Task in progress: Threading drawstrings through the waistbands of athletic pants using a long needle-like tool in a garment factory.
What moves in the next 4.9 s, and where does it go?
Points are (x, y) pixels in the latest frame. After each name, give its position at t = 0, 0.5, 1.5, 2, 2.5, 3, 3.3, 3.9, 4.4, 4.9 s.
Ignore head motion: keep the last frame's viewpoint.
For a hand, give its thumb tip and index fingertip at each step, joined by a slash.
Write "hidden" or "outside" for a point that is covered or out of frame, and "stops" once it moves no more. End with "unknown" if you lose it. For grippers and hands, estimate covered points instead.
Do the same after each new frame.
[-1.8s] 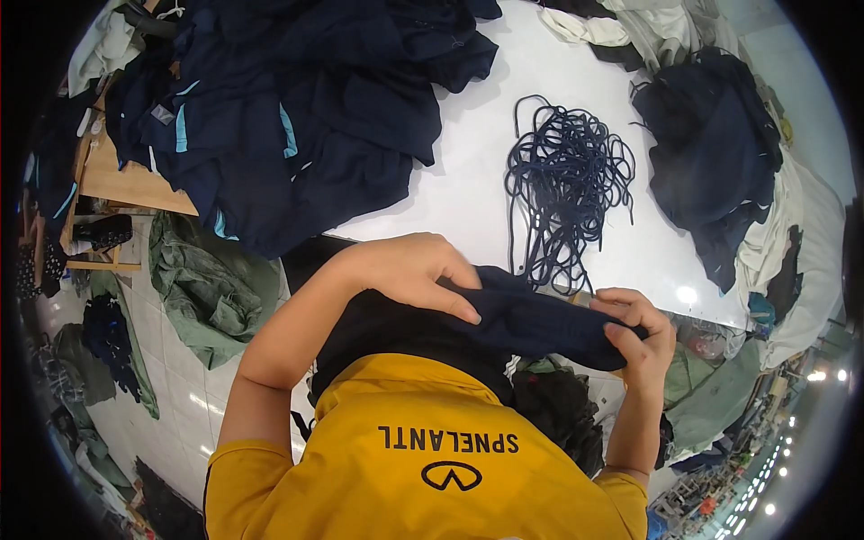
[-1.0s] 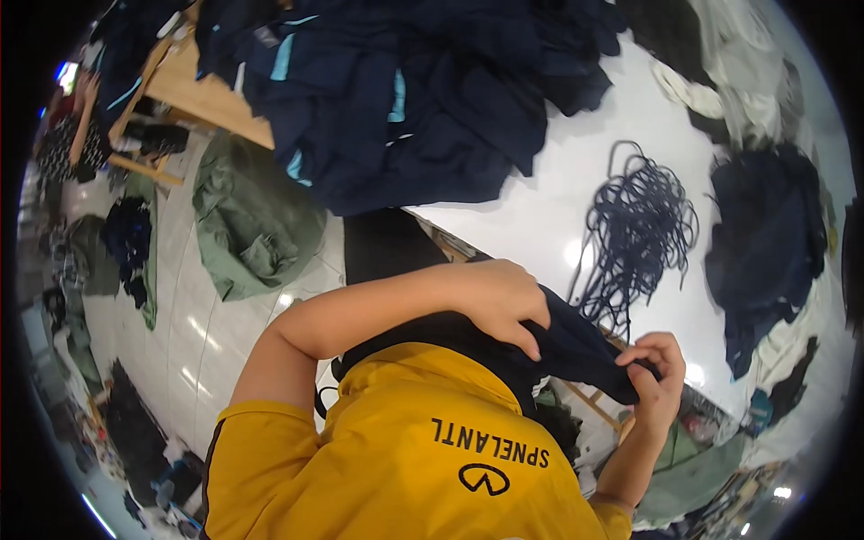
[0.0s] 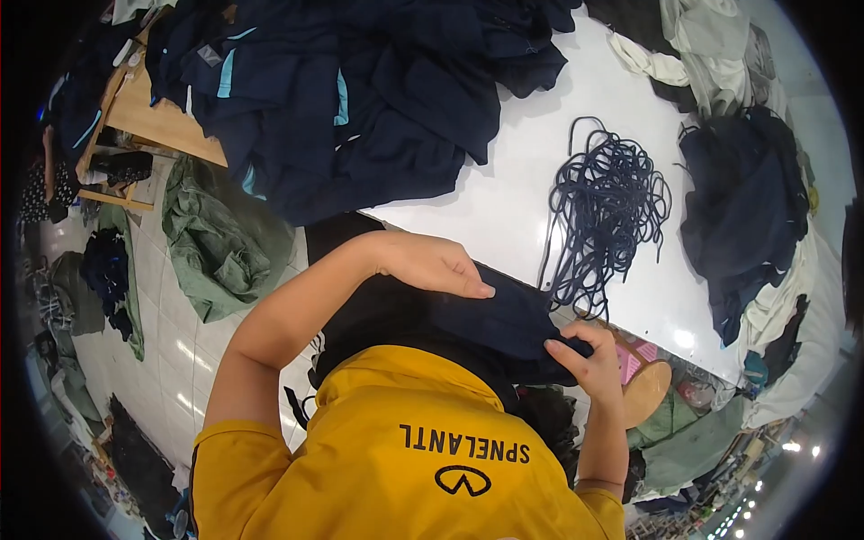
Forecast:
navy athletic shorts with light blue trim: (502, 321) (512, 322) outside (546, 164) (519, 148) (515, 159) (519, 158) (500, 147) (433, 46) (507, 114)
long metal threading needle: hidden hidden hidden (250, 19) (380, 40) (407, 58) (402, 59) hidden hidden hidden
left hand: (484, 296)/(458, 307) (489, 308)/(488, 313) unknown
right hand: (549, 346)/(559, 343) (566, 342)/(571, 343) (715, 102)/(775, 60) (587, 141)/(611, 69) (495, 124)/(482, 100) (506, 145)/(496, 121) (543, 148)/(538, 110) (569, 151)/(556, 103) (585, 127)/(652, 63) (645, 96)/(662, 39)

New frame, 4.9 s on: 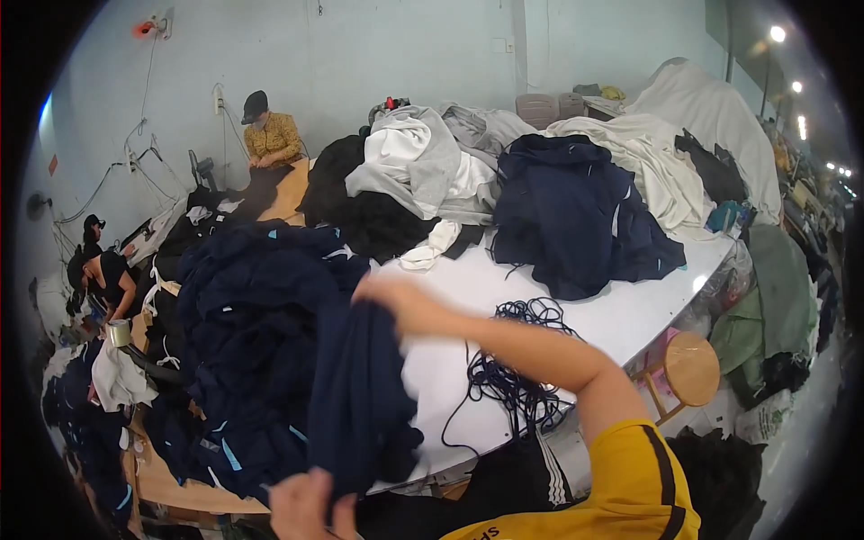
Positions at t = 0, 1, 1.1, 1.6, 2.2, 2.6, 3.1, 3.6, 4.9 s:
navy athletic shorts with light blue trim: (362, 398) (544, 221) stops
long metal threading needle: hidden hidden hidden hidden (313, 474) hidden hidden hidden (366, 453)
navy drawstring: hidden (453, 289) (442, 299) (411, 440) (393, 421) (434, 431) (421, 456) (455, 465) (415, 443)
left hand: (346, 502)/(332, 471) (379, 490)/(367, 464) (389, 488)/(374, 458) (337, 459)/(340, 459) (288, 453)/(302, 456) (439, 452)/(422, 426) (391, 445)/(400, 459) (457, 467)/(463, 467) (326, 452)/(327, 441)
right hand: (404, 318)/(374, 291) (457, 270)/(459, 270) (448, 289)/(441, 288) (464, 426)/(464, 421) (630, 309)/(621, 310) (455, 432)/(441, 424) (466, 430)/(446, 429) (439, 448)/(431, 457) (429, 449)/(416, 436)

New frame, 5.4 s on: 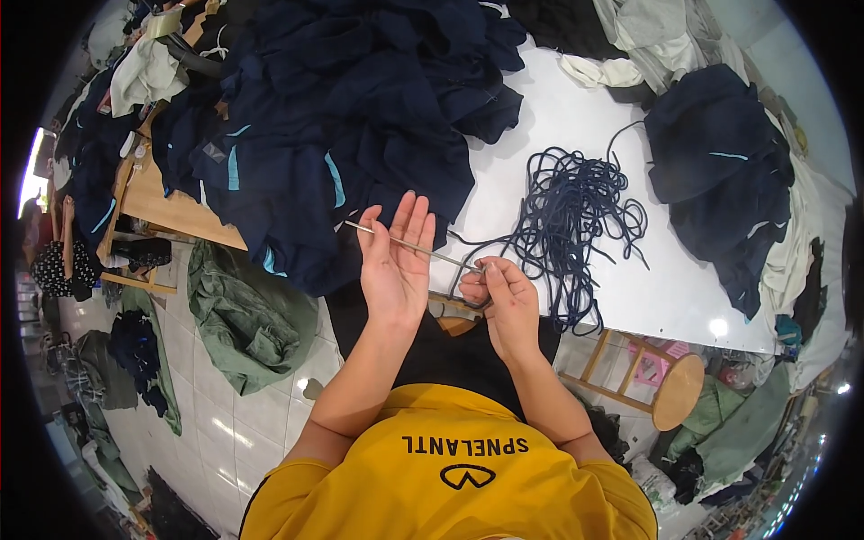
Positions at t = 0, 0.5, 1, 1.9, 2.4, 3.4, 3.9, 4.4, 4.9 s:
navy athletic shorts with blue trim: (321, 200) (321, 200) (321, 200) (321, 200) (326, 217) (337, 201) (346, 199) (327, 211) (300, 215)
long metal threading needle: (412, 247) (399, 251) (456, 232) (471, 186) (461, 175) (500, 211) (509, 213) (528, 185) (559, 189)
navy drawstring: (470, 263) (469, 265) (471, 253) (506, 298) (483, 305) (503, 305) (504, 309) (519, 293) (533, 282)
left hand: (372, 220)/(380, 204) (358, 229)/(367, 211) (426, 243)/(431, 224) (370, 278)/(370, 243) (290, 148)/(289, 149) (199, 131)/(211, 123) (246, 145)/(249, 144) (201, 223)/(200, 227) (139, 143)/(152, 122)
right hand: (492, 266)/(475, 262) (543, 246)/(556, 218) (489, 277)/(488, 258) (480, 267)/(489, 210) (466, 237)/(465, 208) (498, 253)/(497, 233) (499, 271)/(504, 242) (521, 201)/(518, 199) (563, 200)/(557, 198)

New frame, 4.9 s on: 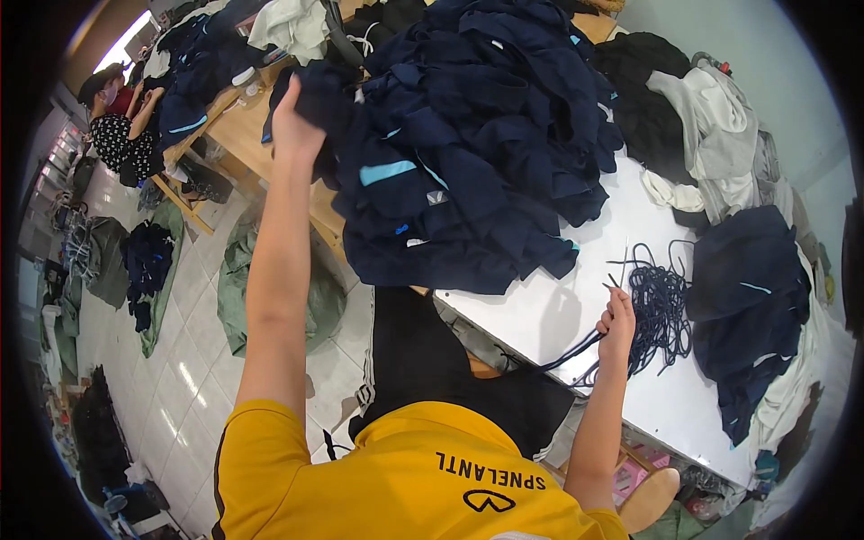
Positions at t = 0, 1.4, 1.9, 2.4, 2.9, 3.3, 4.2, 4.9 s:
navy athletic shorts with blue trim: (432, 216) (460, 233) (504, 253) (538, 286) (546, 301) (541, 300) (520, 304) (534, 288)
long metal threading needle: (614, 283) (494, 219) (595, 234) (660, 280) (642, 266) (626, 263) (559, 319) (562, 363)
navy drawstring: (567, 355) (506, 345) (549, 341) (571, 370) (573, 372) (591, 342) (588, 344) (611, 334)
left hand: (295, 78)/(315, 69) (479, 508)/(499, 501) (490, 242)/(501, 205) (490, 252)/(490, 265) (507, 285)/(510, 287) (544, 278)/(539, 294) (545, 289)/(532, 292) (553, 349)/(541, 349)
right hand: (614, 293)/(610, 291) (491, 254)/(498, 251) (587, 283)/(576, 288) (646, 324)/(638, 310) (631, 319)/(618, 302) (627, 312)/(626, 295) (598, 350)/(593, 334) (596, 379)/(591, 372)

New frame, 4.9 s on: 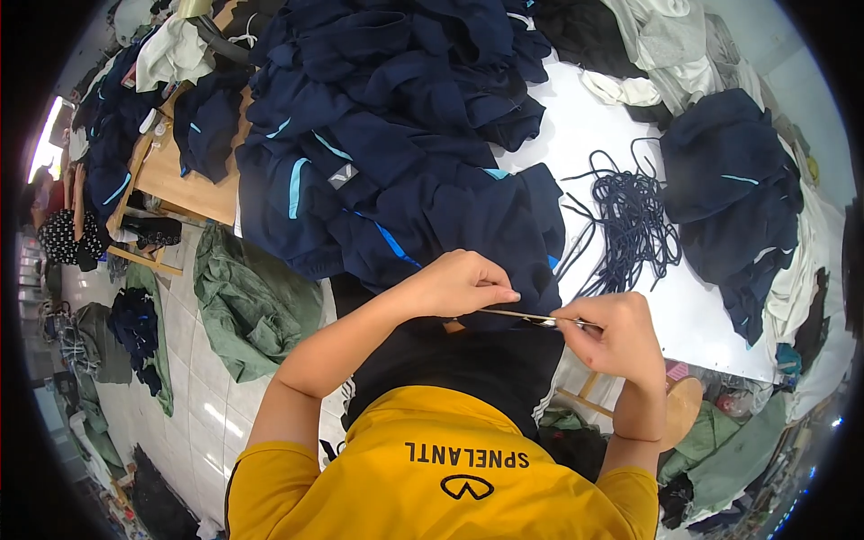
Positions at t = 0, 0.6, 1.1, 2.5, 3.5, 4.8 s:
navy drawstring: (574, 270) (570, 279) (561, 286) (577, 250) (584, 252) hidden
left hand: (512, 299)/(500, 299) (514, 280)/(502, 284) (514, 278)/(502, 278) (472, 325)/(469, 313) (421, 237)/(416, 221) (464, 323)/(468, 299)
right hand: (568, 326)/(560, 319) (578, 328)/(574, 325) (574, 323)/(572, 327) (531, 314)/(559, 315) (479, 283)/(499, 219) (569, 271)/(579, 276)

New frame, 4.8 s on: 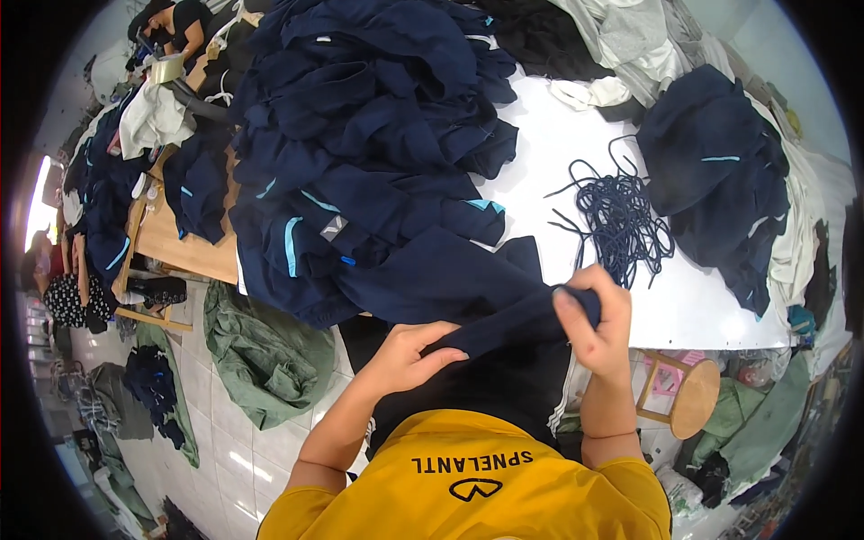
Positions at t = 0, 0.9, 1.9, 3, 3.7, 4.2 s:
navy athletic shorts with blue trim: (459, 297) (435, 270) (443, 282) (465, 290) (437, 304) (439, 308)
left hand: (466, 356)/(467, 334) (407, 269)/(406, 252) (390, 214)/(381, 205) (466, 298)/(480, 288) (400, 321)/(405, 303) (484, 322)/(481, 307)
right hand: (555, 296)/(565, 299) (439, 320)/(455, 243) (502, 284)/(477, 272) (493, 331)/(517, 266) (503, 340)/(480, 288) (510, 313)/(506, 293)

